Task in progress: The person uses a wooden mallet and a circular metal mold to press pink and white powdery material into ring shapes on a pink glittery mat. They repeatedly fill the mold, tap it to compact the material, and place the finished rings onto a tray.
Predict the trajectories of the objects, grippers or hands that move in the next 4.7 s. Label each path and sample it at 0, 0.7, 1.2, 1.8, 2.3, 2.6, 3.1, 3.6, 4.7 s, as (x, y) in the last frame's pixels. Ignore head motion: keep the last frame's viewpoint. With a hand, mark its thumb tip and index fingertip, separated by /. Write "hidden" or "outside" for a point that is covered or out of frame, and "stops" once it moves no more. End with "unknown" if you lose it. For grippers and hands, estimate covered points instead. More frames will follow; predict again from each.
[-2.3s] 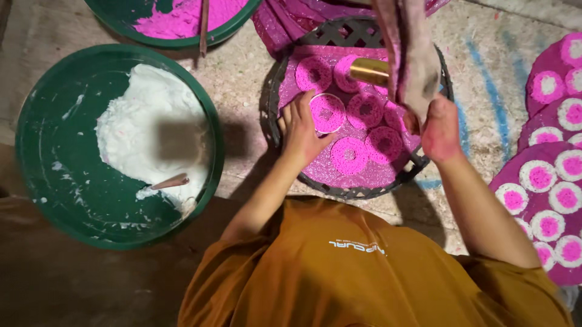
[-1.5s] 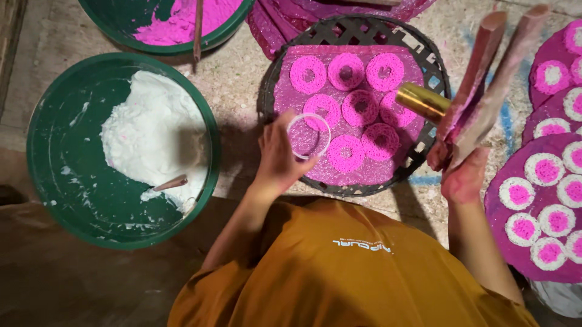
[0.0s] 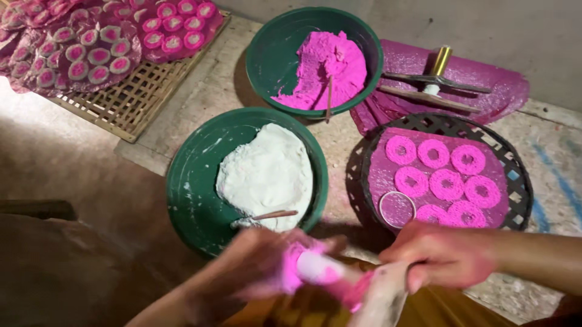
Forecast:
wooden press with brass nozzle (pink dough): (350, 283) (247, 141) (260, 133) (285, 142) (281, 153) (260, 145) (289, 163) (294, 169) (298, 150)
wooden spatula (pink dough): (329, 98) (329, 100) (382, 91) (370, 136) (371, 134) (368, 175) (342, 141) (406, 166) (338, 149)
left hand: (308, 265)/(315, 253) (264, 160)/(256, 137) (277, 153)/(277, 136) (291, 166)/(290, 163) (285, 172)/(291, 172) (279, 146)/(276, 135) (321, 152)/(316, 139) (302, 182)/(305, 167) (301, 149)/(280, 114)
right hand: (415, 290)/(406, 281) (309, 83)/(326, 67) (385, 100)/(376, 99) (394, 145)/(381, 127) (388, 147)/(376, 131) (379, 179)/(362, 165) (353, 146)/(341, 139) (355, 181)/(349, 170) (354, 166)/(344, 147)

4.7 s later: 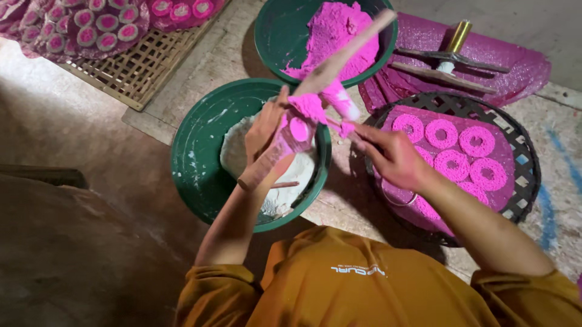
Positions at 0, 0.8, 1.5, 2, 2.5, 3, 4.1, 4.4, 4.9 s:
wooden press with brass nozzle (pink dough): (298, 125) (293, 143) (347, 142) (438, 222) (525, 222) (493, 200) (443, 182) (463, 187) outside
thin white ring mold: (398, 191) (398, 191) (398, 191) (398, 191) (398, 191) (398, 191) (398, 191) (398, 191) (421, 201)
wooden spatula (pink dough): (346, 129) (405, 143) (343, 54) stops
left hand: (302, 125)/(281, 86) (301, 150)/(298, 134) (337, 183)/(355, 157) (437, 237)/(440, 208) (536, 259)/(544, 214) (415, 146)/(440, 148) (378, 139)/(390, 144) (396, 151)/(414, 148) (445, 220)/(430, 175)
right hand: (356, 145)/(347, 125) (337, 156)/(330, 142) (432, 91)/(382, 35) (503, 263)/(505, 263) outside/(550, 223) (545, 210)/(516, 244) (475, 199)/(467, 204) (507, 200)/(501, 215) outside

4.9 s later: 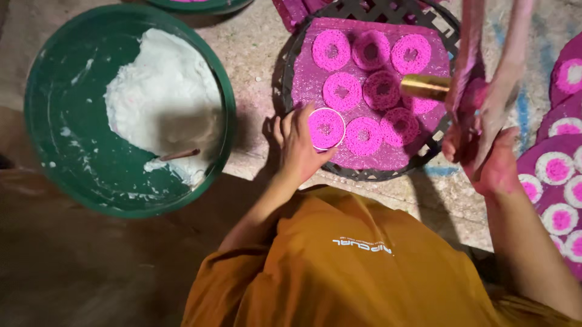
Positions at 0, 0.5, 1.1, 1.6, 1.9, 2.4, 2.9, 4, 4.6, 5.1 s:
wooden press with brass nozzle (pink dough): (473, 91) (505, 26) (492, 26) stops
wooden press with brass nozzle (white dough): outside outside outside (376, 21) (369, 109) (347, 107) (371, 81) (352, 34) (357, 34) (386, 35)
thin white ring mold: (326, 128) (276, 147) (271, 144) (269, 141) stops
left hand: (338, 148)/(310, 101) (297, 159)/(257, 135) (284, 150)/(251, 132) (289, 56)/(293, 13) (263, 34)/(312, 34) (267, 52)/(291, 66) (287, 7)/(302, 19) outside outside outside
right hand: (530, 128)/(465, 130) (485, 52)/(518, 57) outside (416, 68)/(400, 59) (411, 115)/(392, 144) (379, 119)/(385, 136) (409, 86)/(398, 111) (384, 38)/(381, 41) (395, 33)/(384, 58) (416, 40)/(416, 48)

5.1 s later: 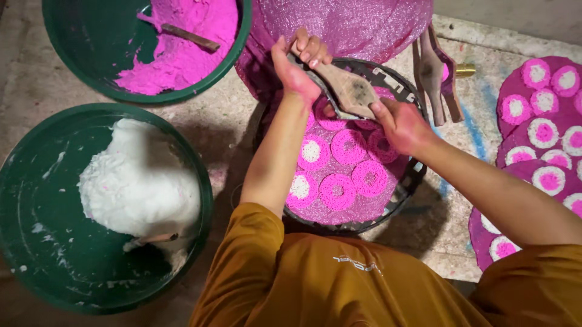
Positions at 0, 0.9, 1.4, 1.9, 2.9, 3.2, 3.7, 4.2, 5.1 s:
wooden press with brass nozzle (white dough): (348, 93) (380, 128) (380, 129) (407, 121) outside outside outside (13, 286) outside
wooden spatula (white dough): (156, 239) (156, 239) (156, 239) (156, 239) (156, 239) (156, 239) (141, 235) (149, 230) (168, 218)
left hand: (286, 38)/(299, 53) (320, 69)/(331, 87) (325, 70)/(346, 83) (347, 149)/(339, 111) outside outside/(107, 323) (27, 296)/(18, 293) (45, 277)/(35, 280) (18, 282)/outside
right hand: (376, 104)/(377, 106) (406, 143)/(407, 146) (411, 145)/(410, 150) (430, 144)/(422, 156) outside outside/(182, 311) (117, 260)/(106, 242) (92, 252)/(98, 250) (147, 257)/(112, 261)

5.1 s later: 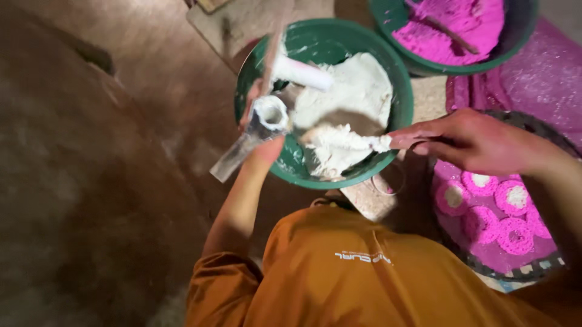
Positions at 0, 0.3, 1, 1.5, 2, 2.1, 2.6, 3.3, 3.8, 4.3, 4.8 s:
wooden press with brass nozzle (white dough): (270, 104) (330, 127) (314, 98) (317, 93) (340, 115) (332, 126) (326, 126) (316, 126) (315, 125) (298, 103) (301, 97)
wooden spatula (white dough): (387, 143) (399, 120) (351, 120) (354, 124) (370, 116) (422, 132) (434, 133) (471, 127) (435, 143) (341, 141) (345, 140)
left hand: (288, 108)/(266, 84) (346, 131)/(344, 93) (331, 95)/(307, 65) (332, 98)/(314, 61) (350, 124)/(341, 80) (357, 140)/(354, 98) (342, 142)/(342, 104) (332, 133)/(336, 109) (337, 137)/(326, 96) (322, 103)/(303, 69) (327, 102)/(293, 55)
right hand: (417, 152)/(386, 137) (438, 127)/(412, 114) (380, 147)/(369, 111) (378, 146)/(373, 120) (389, 132)/(381, 126) (378, 145)/(370, 136) (376, 149)/(358, 130) (392, 132)/(383, 114) (378, 155)/(367, 138) (364, 156)/(352, 128) (369, 155)/(358, 132)

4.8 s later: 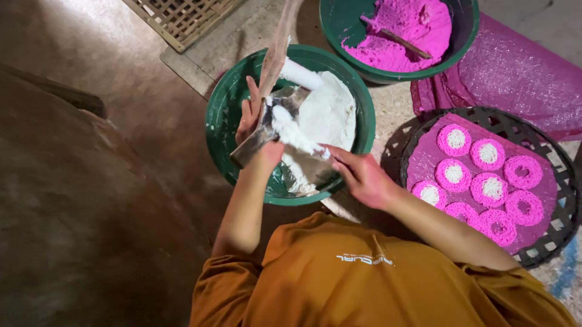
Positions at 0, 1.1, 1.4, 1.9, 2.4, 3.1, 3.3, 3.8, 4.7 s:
wooden press with brass nozzle (white dough): (266, 116) (254, 116) (251, 137) (249, 138) (262, 147) (520, 270) (561, 268) outside (540, 223)
wooden spatula (white dough): (318, 151) (339, 132) (362, 110) (333, 99) (311, 159) (323, 167) stops
left hand: (291, 118)/(252, 79) (283, 136)/(253, 97) (264, 159)/(262, 134) (265, 171)/(266, 142) (274, 167)/(281, 149) (498, 279)/(515, 264) (537, 285)/(550, 273) (459, 210)/(443, 172) (522, 143)/(575, 125)
right hand: (336, 162)/(323, 143) (355, 146)/(340, 130) (365, 127)/(348, 105) (348, 112)/(328, 91) (326, 154)/(317, 130) (579, 306)/outside outside outside outside/(514, 251)

